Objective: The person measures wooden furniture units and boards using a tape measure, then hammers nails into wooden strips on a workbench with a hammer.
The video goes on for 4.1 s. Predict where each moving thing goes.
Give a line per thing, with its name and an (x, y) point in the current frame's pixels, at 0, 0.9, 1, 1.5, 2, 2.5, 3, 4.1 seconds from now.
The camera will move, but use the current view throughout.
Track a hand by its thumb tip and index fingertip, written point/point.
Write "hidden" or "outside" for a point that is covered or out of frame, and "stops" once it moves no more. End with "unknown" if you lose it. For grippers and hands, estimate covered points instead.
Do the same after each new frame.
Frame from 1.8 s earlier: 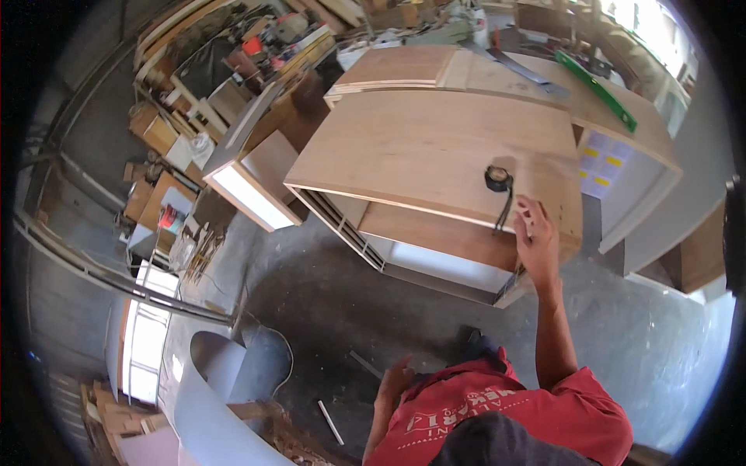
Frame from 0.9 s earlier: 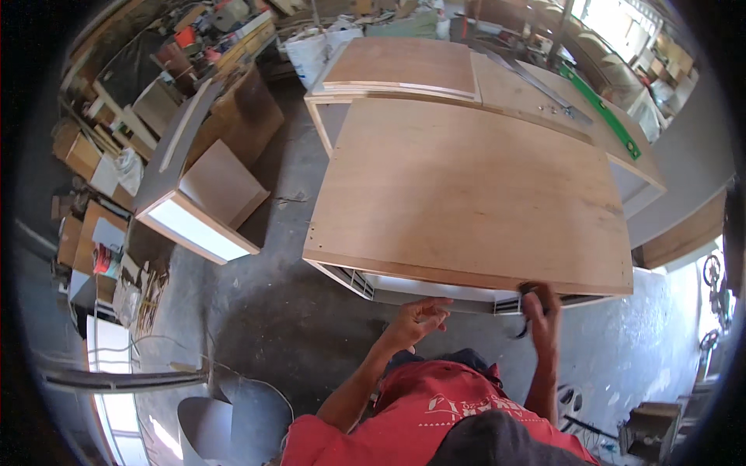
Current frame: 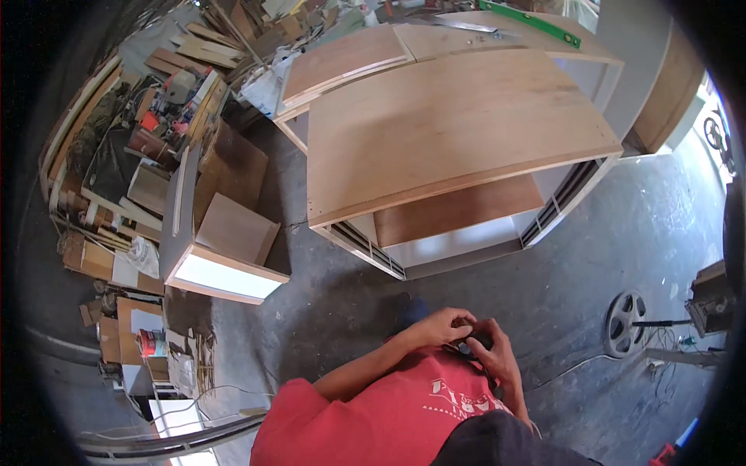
black tape measure with yellow blade: (476, 340) (381, 300) (435, 308) (383, 301) (361, 298) (353, 283) stops
left hand: (470, 332)/(474, 324) (213, 227)/(217, 217) (213, 225)/(222, 207) (341, 194)/(329, 175) (339, 196)/(329, 180) stops
right hand: (468, 341)/(476, 327) (440, 332)/(443, 315) (427, 320)/(433, 304) (384, 287)/(389, 283) (355, 287)/(369, 277) (345, 270)/(358, 266) (339, 284)/(365, 274) (335, 284)/(363, 270)

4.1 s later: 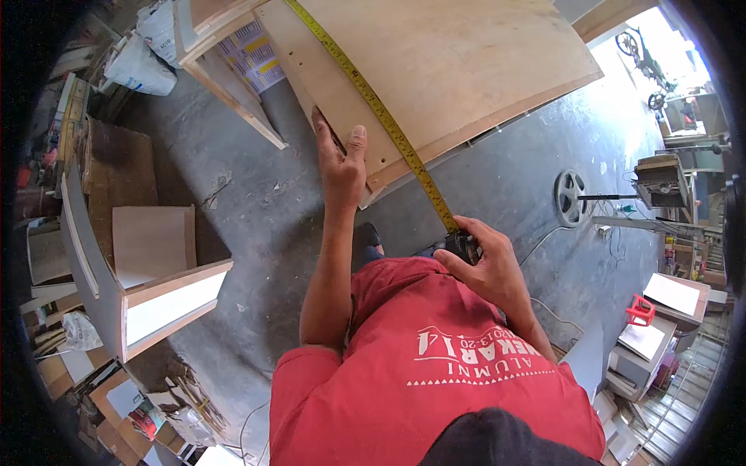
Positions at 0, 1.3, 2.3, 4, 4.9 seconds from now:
right hand: (439, 256)/(454, 222) (437, 258)/(453, 222) (440, 255)/(456, 221) (454, 245)/(462, 217) (452, 247)/(463, 219)

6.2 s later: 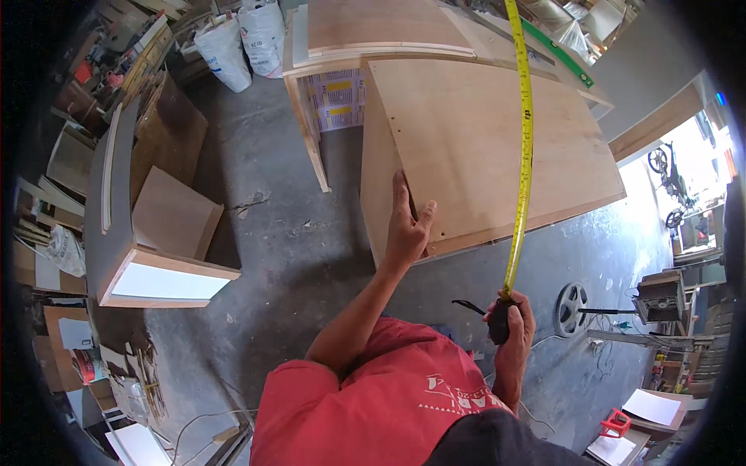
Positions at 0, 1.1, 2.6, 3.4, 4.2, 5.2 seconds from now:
black tape measure with yellow blade: (500, 319) (478, 372) (437, 406) (455, 328) (467, 337) (464, 328)
left hand: (432, 202)/(404, 172) (416, 146)/(381, 126) (430, 142)/(393, 124) (430, 157)/(400, 140) (419, 157)/(399, 140) (423, 160)/(399, 140)
right hand: (513, 305)/(503, 291) (487, 362)/(481, 353) (455, 396)/(449, 383) (466, 314)/(462, 305) (471, 322)/(472, 318) (467, 312)/(468, 308)

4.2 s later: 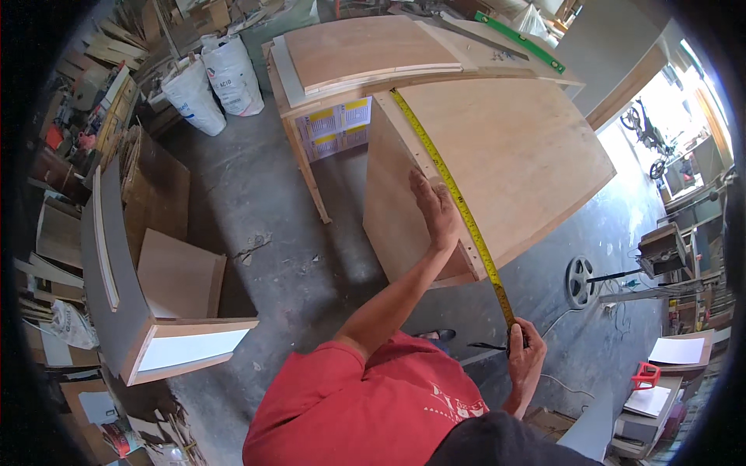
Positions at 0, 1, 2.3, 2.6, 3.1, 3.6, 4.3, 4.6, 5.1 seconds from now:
right hand: (517, 327)/(515, 322) (513, 319)/(511, 315) (501, 323)/(511, 311) stops

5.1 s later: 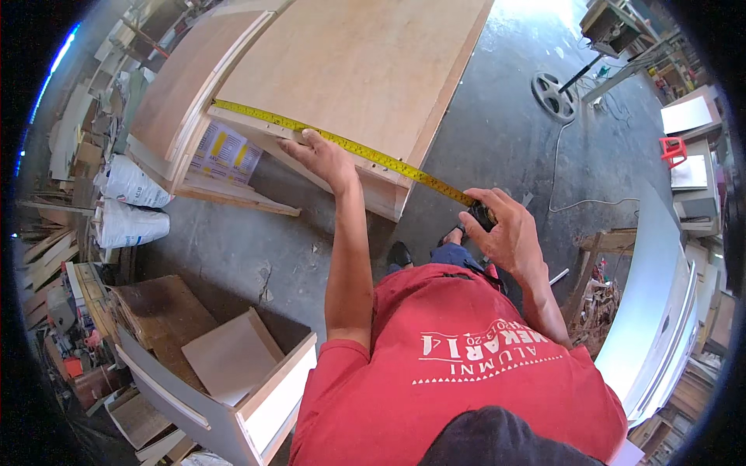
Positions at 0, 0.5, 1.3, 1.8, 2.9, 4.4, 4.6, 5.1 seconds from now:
black tape measure with yellow blade: (481, 214) (482, 214) (485, 215) (481, 211) (585, 142) (673, 171) (683, 181) (692, 211)
left hand: (304, 131)/(281, 139) (304, 132)/(283, 140) (306, 134)/(282, 142) (309, 127)/(276, 145) (266, 156)/(244, 162) (575, 103)/(570, 102) (587, 116)/(583, 116) (637, 140)/(635, 141)
right hand: (467, 216)/(472, 194) (466, 216)/(472, 195) (472, 216)/(477, 194) (469, 212)/(471, 196) (580, 138)/(579, 132) (674, 167)/(674, 172) (683, 178)/(687, 190) (693, 208)/(692, 214)

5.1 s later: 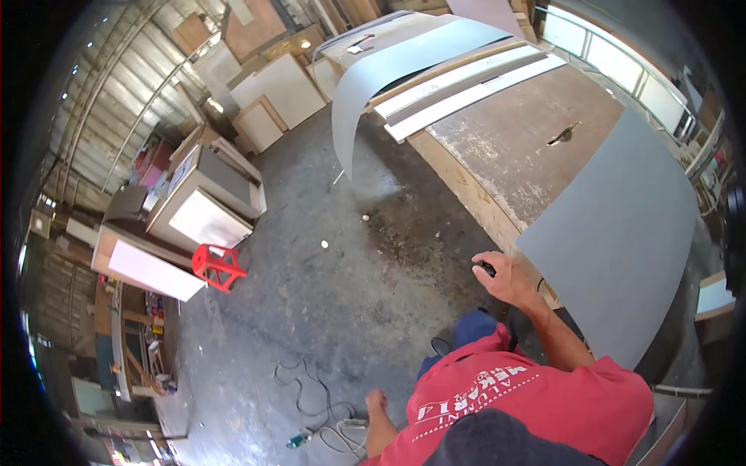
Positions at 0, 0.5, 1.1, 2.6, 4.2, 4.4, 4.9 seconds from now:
black tape measure with yellow blade: (486, 268) (426, 174) (367, 102) (397, 85) (435, 77) (434, 75) hidden
left hand: (383, 387)/(386, 387) (351, 307)/(351, 306) (323, 242)/(326, 245) (352, 79)/(352, 79) (356, 104)/(356, 93) (370, 97)/(375, 82) (369, 88)/(372, 77)
right hand: (478, 271)/(479, 258) (419, 169)/(422, 173) (359, 99)/(368, 102) (395, 85)/(400, 84) (439, 71)/(438, 73) (437, 67)/(437, 69) (426, 57)/(437, 62)

